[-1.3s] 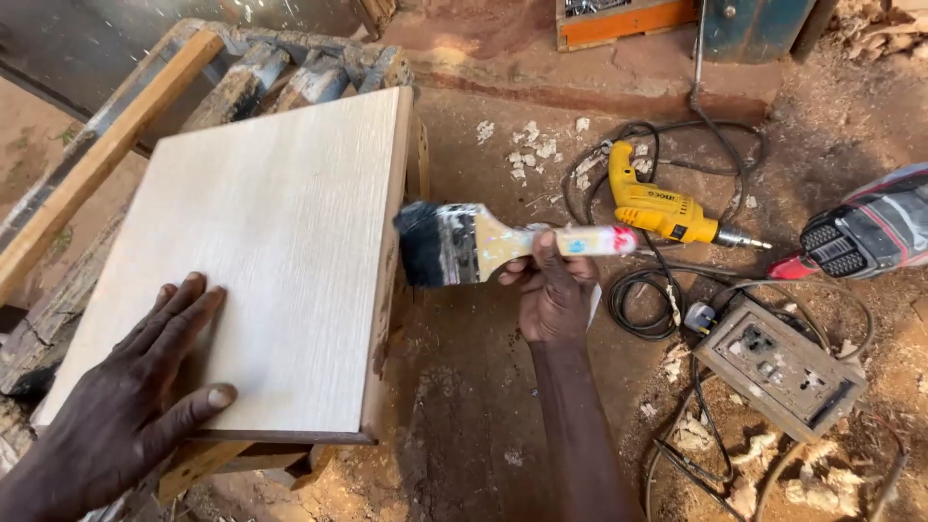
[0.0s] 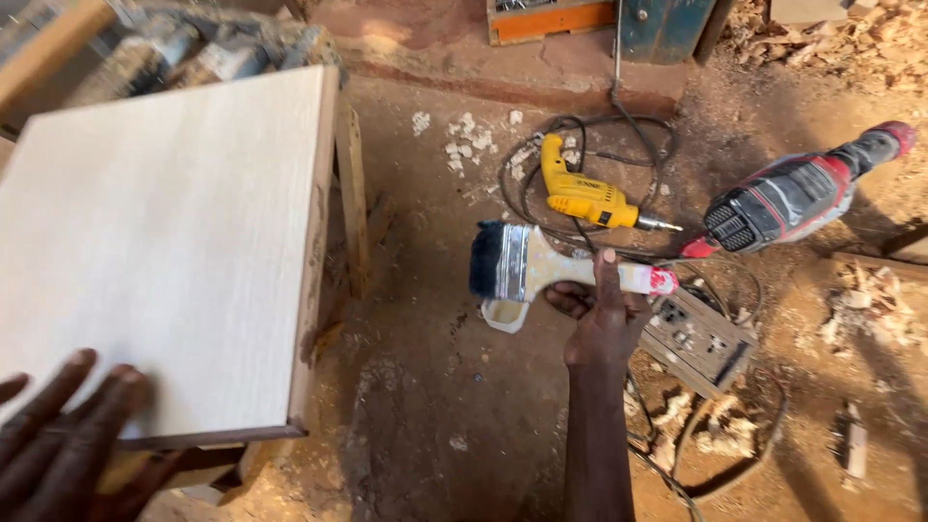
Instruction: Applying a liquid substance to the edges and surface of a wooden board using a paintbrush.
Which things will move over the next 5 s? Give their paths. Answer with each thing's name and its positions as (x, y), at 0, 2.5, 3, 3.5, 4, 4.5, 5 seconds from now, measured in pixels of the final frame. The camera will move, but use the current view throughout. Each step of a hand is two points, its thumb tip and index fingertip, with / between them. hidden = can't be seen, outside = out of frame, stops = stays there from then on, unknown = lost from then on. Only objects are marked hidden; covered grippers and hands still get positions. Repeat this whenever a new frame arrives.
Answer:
wide paintbrush with black bristles and a paint-stained wooden handle: (558, 267) (521, 277) (524, 266) (578, 270) (407, 229) (375, 262) (407, 152)
right hand: (608, 256)/(582, 271) (521, 259)/(523, 274) (550, 246)/(545, 258) (627, 256)/(614, 275) (441, 224)/(443, 225) (407, 260)/(414, 264) (427, 140)/(429, 148)

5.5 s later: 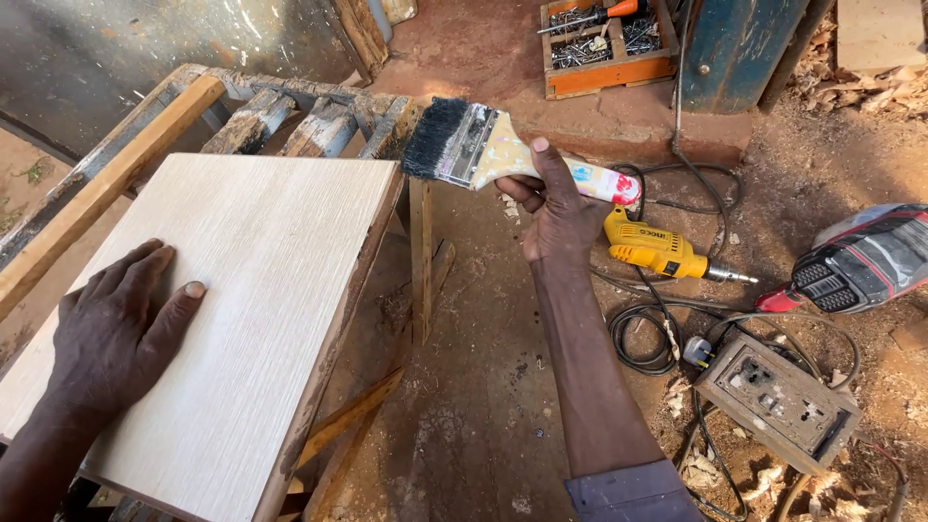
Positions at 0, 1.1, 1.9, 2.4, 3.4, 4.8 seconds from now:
wide paintbrush with black bristles and a paint-stained wooden handle: (515, 155) (468, 217) (499, 131) (461, 178) (452, 217) (460, 188)
right hand: (538, 141)/(544, 151) (470, 195)/(519, 205) (500, 108)/(512, 109) (457, 163)/(472, 159) (458, 230)/(470, 209) (477, 187)/(484, 176)

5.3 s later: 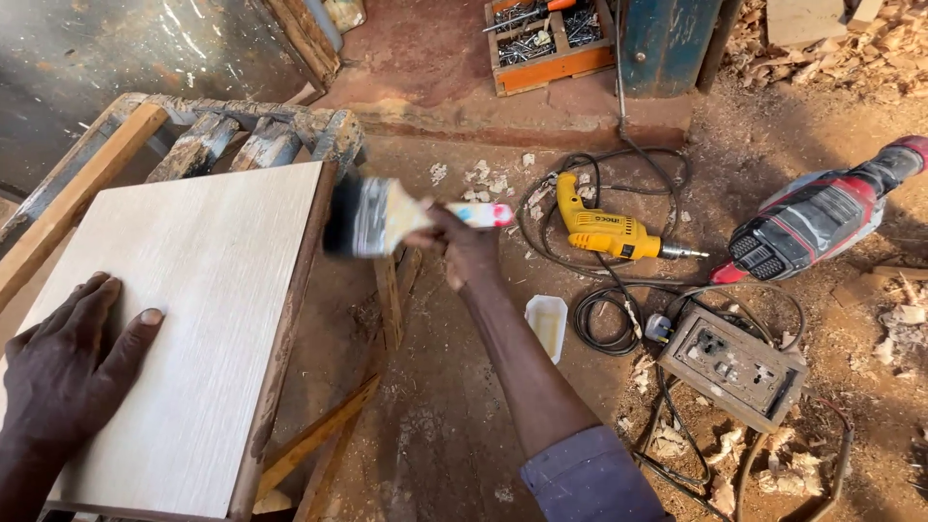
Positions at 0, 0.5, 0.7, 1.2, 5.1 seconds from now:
wide paintbrush with black bristles and a paint-stained wooden handle: (410, 216) (397, 216) (388, 266) (396, 252) (554, 312)
left hand: (153, 314)/(114, 280) (152, 317)/(111, 281) (155, 313)/(113, 282) (158, 316)/(117, 281) (177, 300)/(131, 306)
right hand: (421, 206)/(426, 209) (419, 215)/(418, 210) (414, 261)/(411, 257) (421, 248)/(417, 248) (582, 302)/(572, 298)

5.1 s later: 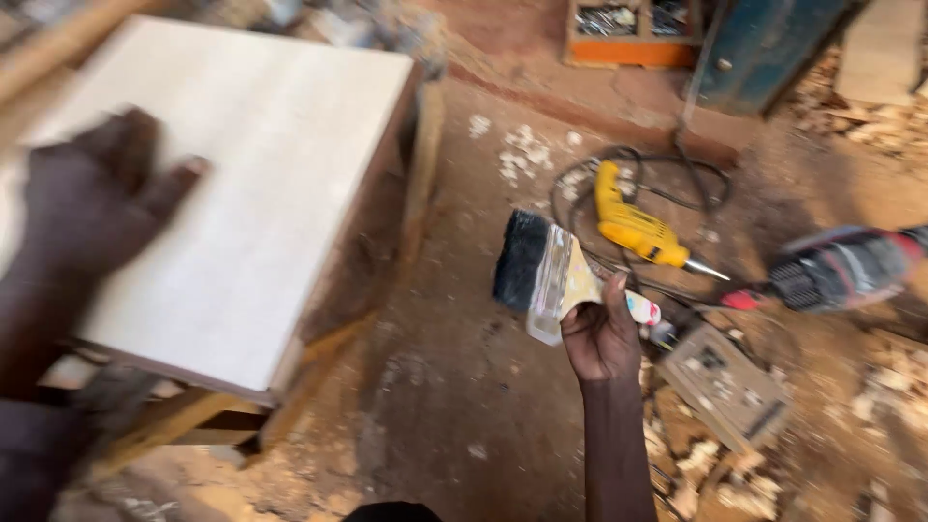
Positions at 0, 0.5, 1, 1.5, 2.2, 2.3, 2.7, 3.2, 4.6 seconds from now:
wide paintbrush with black bristles and a paint-stained wooden handle: (580, 284) (427, 289) (421, 322) (440, 274) (457, 229) (445, 273) (457, 193) (485, 102) (452, 270)
left hand: (193, 162)/(138, 154) (195, 162)/(155, 119) (195, 160)/(158, 121) (193, 160)/(152, 118) (194, 161)/(154, 129) (195, 162)/(154, 129) (196, 161)/(157, 133) (198, 162)/(157, 134) (196, 162)/(153, 147)
right hand: (612, 281)/(602, 275) (446, 291)/(453, 279) (401, 342)/(418, 316) (458, 247)/(458, 250) (452, 201)/(467, 208) (439, 240)/(449, 256) (458, 154)/(467, 165) (483, 67)/(537, 101) (423, 263)/(471, 255)

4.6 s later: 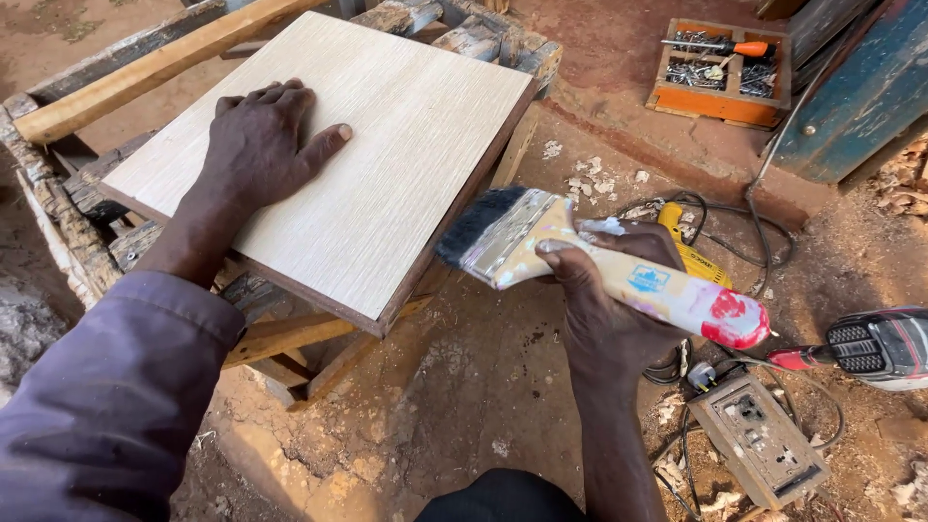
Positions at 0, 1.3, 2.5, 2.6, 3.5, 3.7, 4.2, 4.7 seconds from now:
wide paintbrush with black bristles and a paint-stained wooden handle: (566, 254) (495, 346) (469, 392) (483, 388) (552, 277) (553, 288) (505, 387) (528, 296)
right hand: (541, 243)/(585, 244) (506, 358)/(527, 345) (458, 428)/(476, 376) (476, 426)/(495, 372) (527, 264)/(591, 236) (514, 276)/(564, 261) (464, 425)/(502, 361) (511, 277)/(537, 283)

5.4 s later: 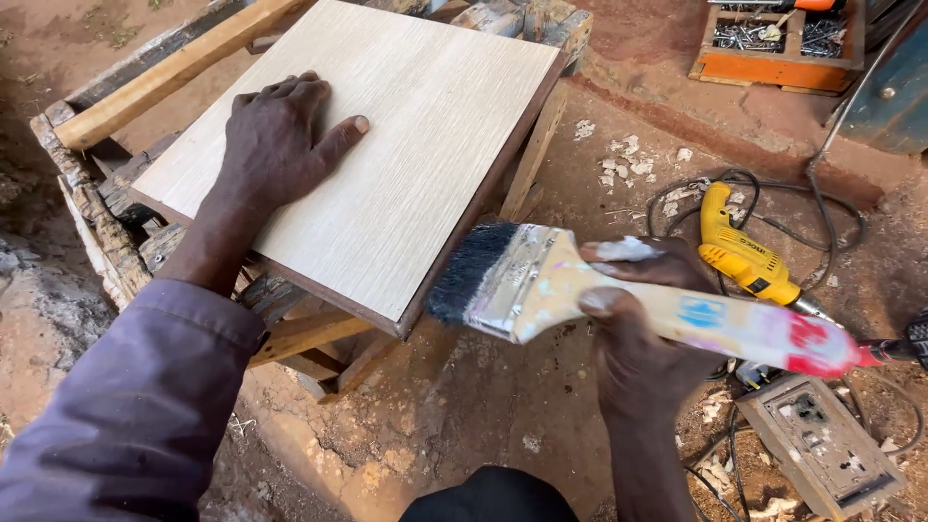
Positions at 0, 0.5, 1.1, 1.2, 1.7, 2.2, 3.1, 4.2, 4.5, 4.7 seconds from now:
wide paintbrush with black bristles and a paint-stained wooden handle: (597, 297) (579, 384) (557, 419) (483, 450) (549, 356) (607, 200) (591, 221) (545, 281) (564, 202) (639, 123)
left hand: (363, 119)/(319, 114) (362, 118)/(316, 113) (359, 119)/(319, 106) (359, 119)/(317, 113) (360, 118)/(321, 115) (357, 120)/(326, 85) stops
right hand: (582, 288)/(615, 277) (512, 405)/(569, 351) (494, 472)/(527, 380) (427, 482)/(467, 412) (547, 385)/(550, 330) (590, 205)/(610, 196) (616, 216)/(624, 227) (548, 294)/(548, 273) (565, 213)/(571, 203) (639, 117)/(641, 121)

